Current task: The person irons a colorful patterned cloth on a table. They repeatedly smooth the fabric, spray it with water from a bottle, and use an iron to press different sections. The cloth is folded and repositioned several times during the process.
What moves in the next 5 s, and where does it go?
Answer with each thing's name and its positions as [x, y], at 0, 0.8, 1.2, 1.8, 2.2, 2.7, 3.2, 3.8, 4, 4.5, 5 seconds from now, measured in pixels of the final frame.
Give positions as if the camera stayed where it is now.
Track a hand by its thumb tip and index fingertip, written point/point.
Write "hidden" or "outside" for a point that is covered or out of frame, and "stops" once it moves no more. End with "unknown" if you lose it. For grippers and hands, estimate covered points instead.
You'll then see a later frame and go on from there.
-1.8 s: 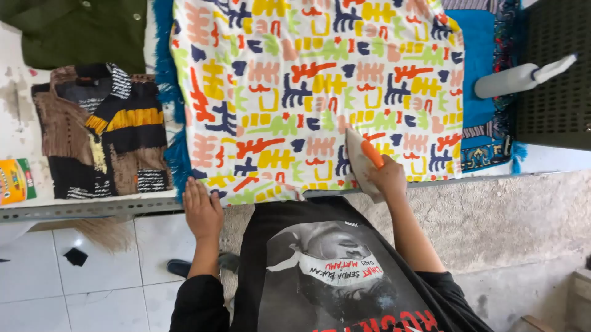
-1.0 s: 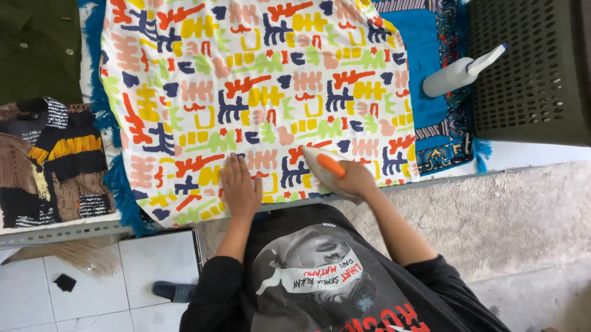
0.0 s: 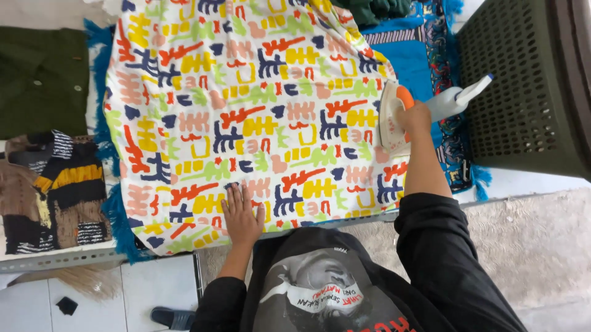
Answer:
colorful patterned cloth: [254, 120] [254, 120] [254, 120] [254, 120] [254, 120] [268, 151] [271, 152] [259, 151] [261, 152] [247, 120] [247, 97]
white and orange iron: [395, 117] [288, 138] [397, 134] [450, 211] [476, 172] [478, 184] stops
left hand: [261, 205]/[245, 185] [261, 204]/[244, 184] [261, 203]/[244, 183] [259, 203]/[243, 184] [201, 227]/[175, 231] [196, 245]/[223, 245] [204, 249]/[211, 246] [185, 261]/[190, 252] [172, 257]/[174, 247] [123, 196]/[118, 187] [139, 117]/[136, 132]
right hand: [403, 107]/[410, 107] [294, 139]/[296, 131] [401, 127]/[411, 127] [453, 214]/[461, 207] [479, 180]/[497, 175] [465, 184]/[473, 187] [411, 204]/[406, 214] [405, 204]/[412, 207] [414, 199]/[418, 206] [419, 151]/[423, 158] [398, 97]/[400, 103]

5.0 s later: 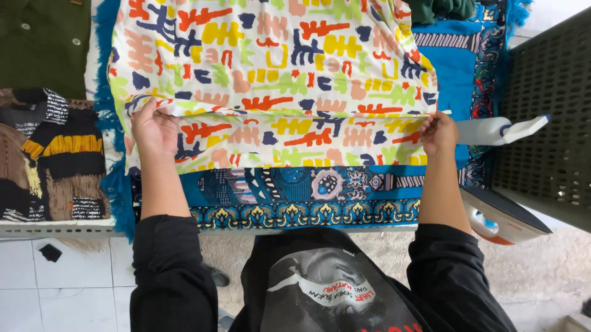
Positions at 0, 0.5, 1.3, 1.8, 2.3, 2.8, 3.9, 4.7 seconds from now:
colorful patterned cloth: [274, 83] [278, 73] [283, 83] [288, 89] [282, 89] [268, 121] [267, 130] [279, 139]
left hand: [153, 95]/[149, 113] [171, 52]/[159, 61] [137, 174]/[119, 170] [144, 157]/[138, 150] [106, 152]/[111, 155] [93, 209]/[90, 216] [261, 155]/[264, 138] [260, 151]/[261, 136]
right hand: [438, 112]/[438, 118] [434, 93]/[435, 96] [425, 169]/[428, 173] [427, 146]/[427, 155] [441, 152]/[442, 154] [433, 198]/[438, 201] [393, 158]/[397, 152] [412, 157]/[426, 143]

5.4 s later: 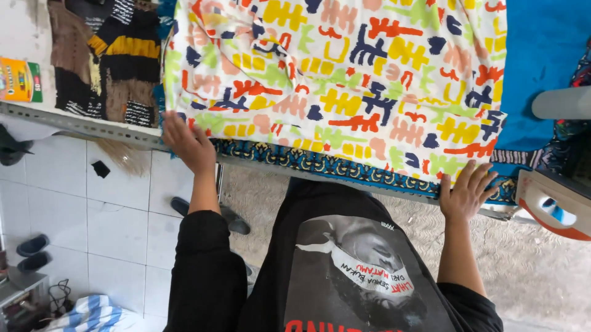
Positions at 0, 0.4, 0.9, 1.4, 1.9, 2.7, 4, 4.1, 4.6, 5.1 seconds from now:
colorful patterned cloth: [337, 81] [339, 86] [330, 73] [320, 72] [320, 72] [335, 37] [370, 37] [369, 39] [372, 43] [367, 44]
left hand: [193, 124]/[172, 111] [167, 123]/[166, 125] [173, 124]/[170, 123] [170, 123]/[147, 117] [317, 161]/[315, 135] [483, 83]/[503, 86] [495, 116]/[499, 105] [489, 113]/[494, 108] [495, 114]/[499, 111] [496, 118]/[498, 115]
right hand: [448, 174]/[477, 158] [439, 188]/[468, 173] [434, 186]/[474, 175] [428, 186]/[455, 179] [451, 178]/[473, 169] [443, 177]/[465, 160] [464, 179]/[489, 173] [467, 181]/[480, 179] [476, 189]/[482, 187] [467, 189]/[467, 191]

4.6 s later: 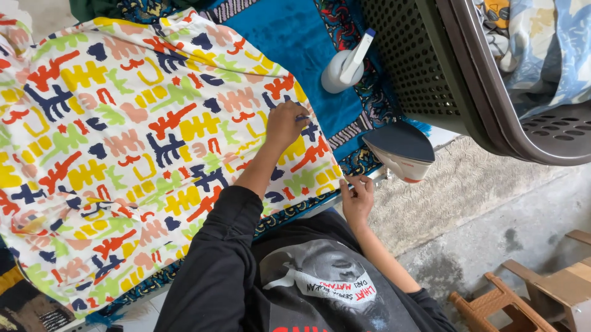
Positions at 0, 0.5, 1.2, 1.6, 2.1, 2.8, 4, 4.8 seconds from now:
colorful patterned cloth: [162, 152] [160, 154] [166, 155] [166, 157] [152, 169] [152, 169] [161, 189] [120, 228]
left hand: [306, 120]/[307, 115] [309, 122]/[309, 118] [310, 114]/[310, 114] [311, 114]/[310, 114] [292, 169]/[291, 149] [174, 245]/[151, 236] [83, 304]/[76, 311] [145, 291]/[122, 294]
right hand: [345, 181]/[347, 176] [339, 185]/[344, 183] [345, 185]/[346, 183] [343, 185]/[349, 184] [310, 176]/[310, 155] [310, 178]/[315, 153] [313, 178]/[335, 159] [315, 175]/[334, 156]

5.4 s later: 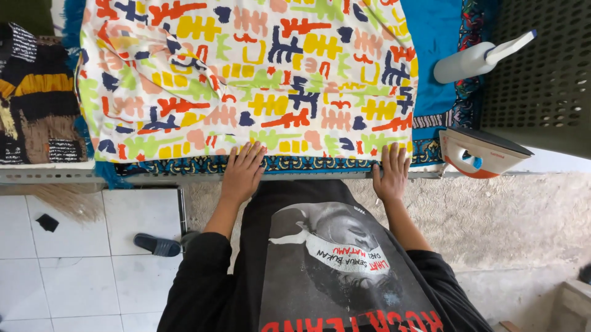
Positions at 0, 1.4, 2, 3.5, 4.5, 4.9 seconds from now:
white spray bottle: [475, 61] [468, 59] [433, 83] [332, 217] [286, 172] [224, 170]
left hand: [266, 167]/[267, 148] [191, 179]/[165, 169] [226, 235]/[218, 234] [257, 146]/[251, 121] [173, 155]/[154, 137] [114, 153]/[104, 155]
right hand: [373, 165]/[385, 144] [456, 52]/[519, 59] [442, 74]/[462, 54] [337, 211]/[335, 203] [277, 180]/[275, 172] [218, 183]/[216, 175]

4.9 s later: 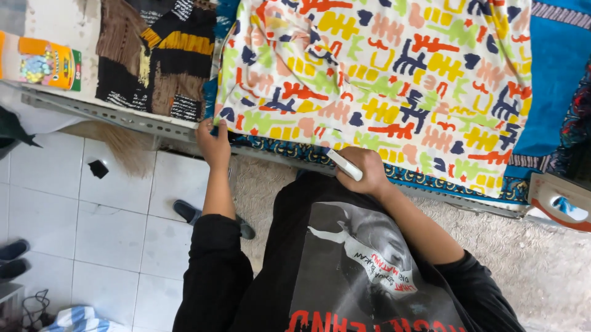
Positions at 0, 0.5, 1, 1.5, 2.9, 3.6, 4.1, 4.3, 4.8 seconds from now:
colorful patterned cloth: [374, 85] [373, 86] [364, 83] [361, 89] stops
white and orange iron: [561, 203] [561, 203] [561, 203] [561, 203] [579, 200] [379, 152] [374, 133] [377, 157] [376, 135]
white spray bottle: [344, 160] [345, 158] [461, 179] outside outside stops
left hand: [224, 121]/[212, 120] [214, 118]/[205, 119] [215, 128]/[203, 125] [308, 148]/[301, 138] [363, 159]/[361, 138] [356, 127]/[357, 107] [356, 127]/[355, 103] stops
right hand: [338, 171]/[338, 163] [338, 167]/[336, 157] [465, 175]/[481, 160] outside [576, 205]/[584, 206] [387, 152]/[399, 150] [377, 129]/[392, 131] [383, 160]/[394, 160] [385, 138]/[396, 135]

